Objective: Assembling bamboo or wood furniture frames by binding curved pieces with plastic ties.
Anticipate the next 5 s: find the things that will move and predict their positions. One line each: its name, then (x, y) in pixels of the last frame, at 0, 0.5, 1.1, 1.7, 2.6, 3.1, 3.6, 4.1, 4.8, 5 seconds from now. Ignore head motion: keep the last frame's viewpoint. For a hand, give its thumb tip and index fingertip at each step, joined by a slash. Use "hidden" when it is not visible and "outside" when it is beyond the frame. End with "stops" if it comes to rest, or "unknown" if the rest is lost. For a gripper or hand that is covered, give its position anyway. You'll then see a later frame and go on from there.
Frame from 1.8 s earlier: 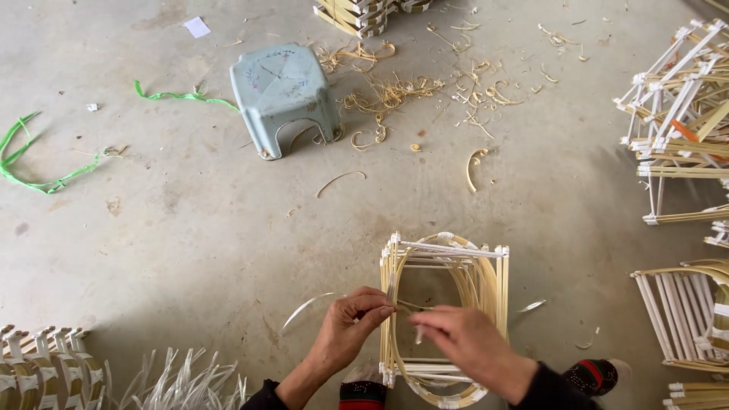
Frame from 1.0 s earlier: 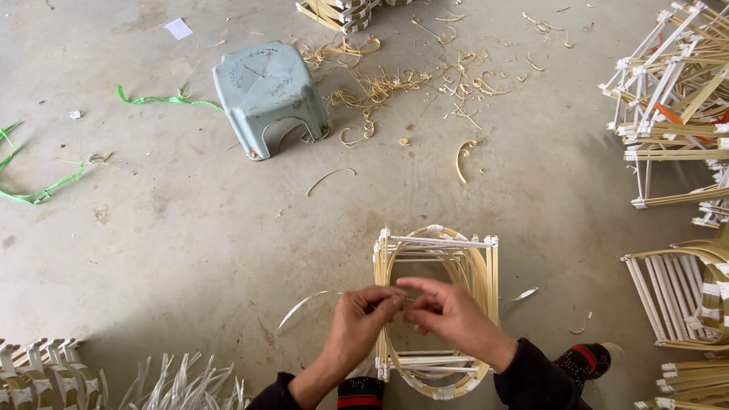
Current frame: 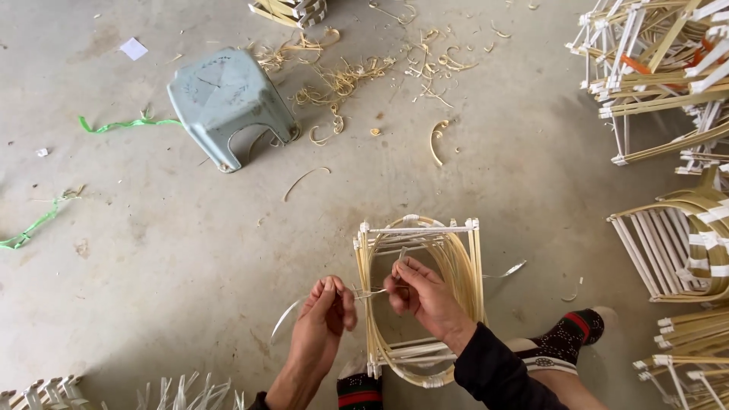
white plastic tie: (369, 294) (378, 291) (380, 293) (376, 298) (372, 305) (423, 294) stops
white plastic tie: (507, 272) (507, 272) (507, 272) (507, 272) (507, 272) (507, 272) (474, 287) (510, 287) (534, 300) (523, 310)
left hand: (328, 285)/(341, 293) (343, 274)/(352, 288) (377, 300)/(375, 276) (370, 301)/(374, 298) (372, 311)/(364, 314) (414, 320)/(407, 300) (418, 299)/(420, 288) (422, 306)/(421, 302) (531, 331)/(531, 294) (516, 333)/(524, 313)
right hand: (404, 265)/(400, 276) (407, 269)/(400, 273) (379, 301)/(375, 298) (382, 294)/(379, 288) (384, 299)/(378, 297) (453, 280)/(446, 265) (500, 287)/(501, 286) (559, 288)/(546, 288) (545, 312)/(540, 306) (535, 318)/(530, 309)

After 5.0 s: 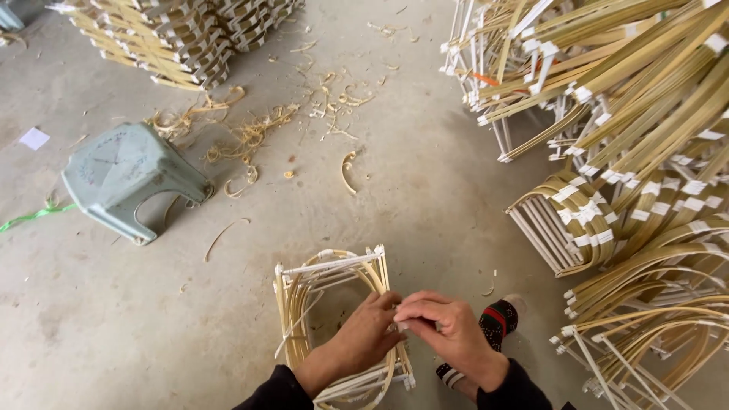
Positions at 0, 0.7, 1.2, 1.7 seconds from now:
white plastic tie: (399, 319) (393, 314) (406, 312) (387, 303)
left hand: (404, 342)/(410, 321) (402, 328)/(394, 327) (394, 329)/(398, 324) (403, 292)/(405, 292)
right hand: (403, 325)/(397, 317) (397, 306)/(403, 315) (424, 306)/(410, 298) (390, 310)/(388, 310)

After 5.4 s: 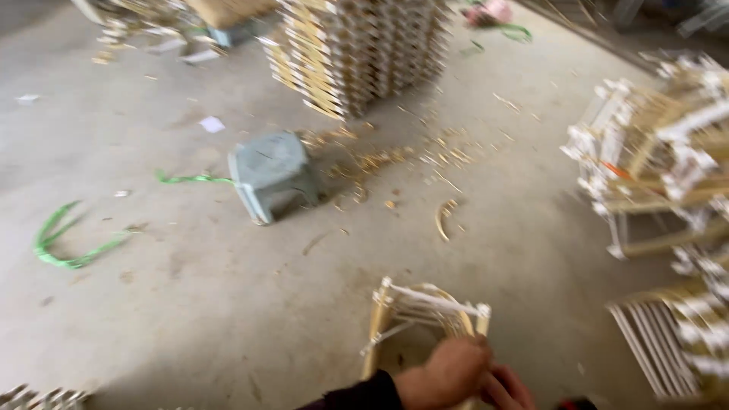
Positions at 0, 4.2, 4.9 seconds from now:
left hand: (485, 370)/(481, 364) outside outside
right hand: (491, 385)/(481, 375) (446, 402)/(443, 391) (330, 402)/(326, 389)

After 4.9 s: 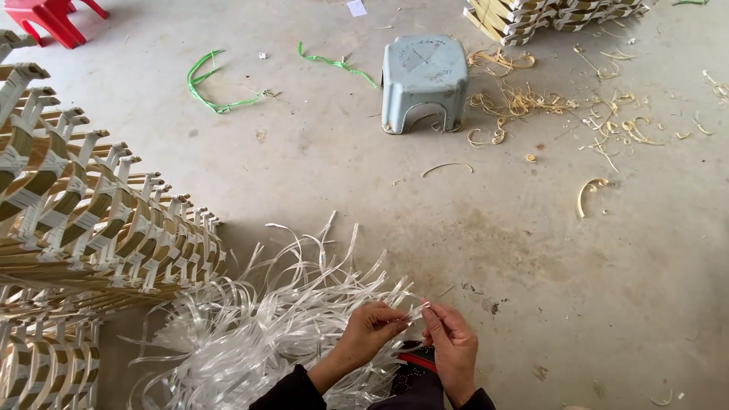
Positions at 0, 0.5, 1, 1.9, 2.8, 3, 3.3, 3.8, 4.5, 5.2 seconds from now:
bunch of long white plastic ties: (415, 312) (427, 319) (554, 326) (521, 329) (520, 311) (510, 335) (508, 318) (504, 341) (515, 319) (505, 295)
arched bamboo frame with white crossbar: hidden hidden hidden hidden (518, 294) (518, 294) (518, 294) (518, 294) (518, 294) (605, 290)
arched bamboo frame with double white crossbar: hidden hidden hidden hidden (658, 357) (658, 357) (597, 310) (582, 290) outside outside
arched bamboo frame with white crossbar: hidden hidden hidden hidden (719, 366) (719, 366) (645, 328) (592, 295) outside outside
left hand: (405, 326)/(408, 320) (294, 348)/(294, 348) (271, 384)/(273, 362) (467, 322)/(462, 322) (488, 330)/(483, 330) (486, 330)/(482, 330) (493, 335)/(490, 333) (479, 335)/(476, 335) (465, 318)/(462, 320) (465, 283)/(462, 301)
right hand: (427, 316)/(423, 304) (508, 304)/(505, 304) (707, 356)/(700, 347) outside outside (727, 373)/(718, 380) (631, 320)/(647, 311) (575, 347)/(579, 338) (700, 378)/(719, 361) (661, 325)/(663, 322)

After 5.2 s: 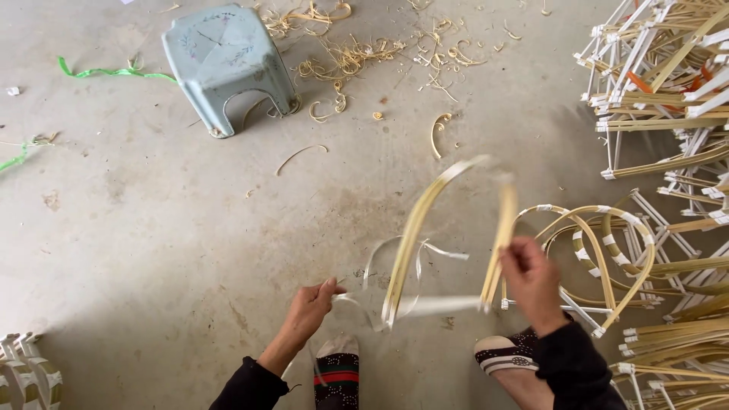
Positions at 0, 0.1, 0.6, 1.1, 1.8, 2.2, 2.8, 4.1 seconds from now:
bunch of long white plastic ties: (382, 273) (405, 287) (421, 321) (426, 307) stops
arched bamboo frame with white crossbar: (448, 245) (417, 309) (434, 327) (416, 304) (416, 291) stops
arched bamboo frame with double white crossbar: (595, 264) (595, 264) (595, 264) (595, 264) (583, 260) (568, 250) (409, 295) (422, 296)
arched bamboo frame with white crossbar: (549, 257) (549, 257) (549, 257) (549, 257) (549, 257) (549, 257) (549, 257) (587, 251)
left hand: (335, 285)/(342, 300) (333, 275)/(354, 291) (366, 295)/(381, 320) (367, 278)/(368, 273) (370, 304)/(363, 271) (366, 303)/(361, 275) (364, 286)/(358, 273) (371, 307)/(365, 274)
right hand: (499, 257)/(500, 253) (473, 284)/(473, 274) (486, 302)/(476, 278) (512, 306)/(500, 308) (605, 279)/(638, 278) (598, 275)/(609, 269) (470, 287)/(467, 270) (598, 289)/(614, 287)

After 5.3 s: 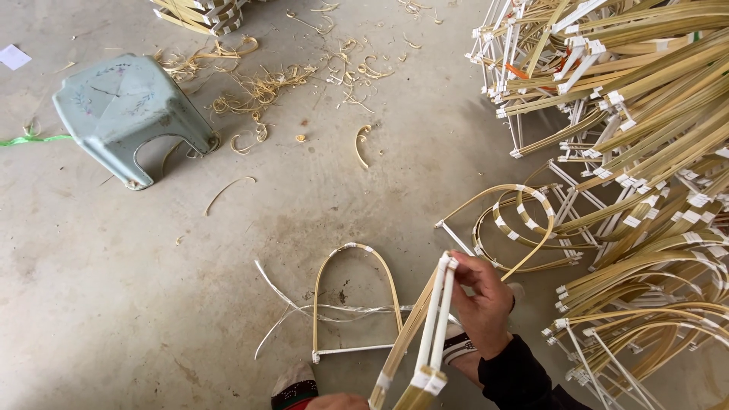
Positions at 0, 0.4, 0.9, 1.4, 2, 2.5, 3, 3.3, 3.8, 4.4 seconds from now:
arched bamboo frame with double white crossbar: (421, 342) (407, 361) (398, 357) (406, 359) (412, 370) (415, 362) (399, 358) (388, 359) stops
left hand: outside/(340, 385) (390, 351)/(394, 327) (379, 347)/(384, 327) (378, 351)/(381, 331) (387, 363)/(394, 343) (385, 361)/(390, 341) (380, 338)/(393, 318) (367, 363)/(375, 309) (386, 354)/(394, 310) (383, 359)/(397, 320)
right hand: (448, 278)/(457, 255) (414, 319)/(416, 294) (396, 336)/(395, 304) (415, 341)/(421, 323) (413, 344)/(428, 323) (402, 340)/(417, 307) (409, 312)/(406, 295) (422, 310)/(421, 291) (400, 335)/(403, 296) (398, 346)/(400, 310)

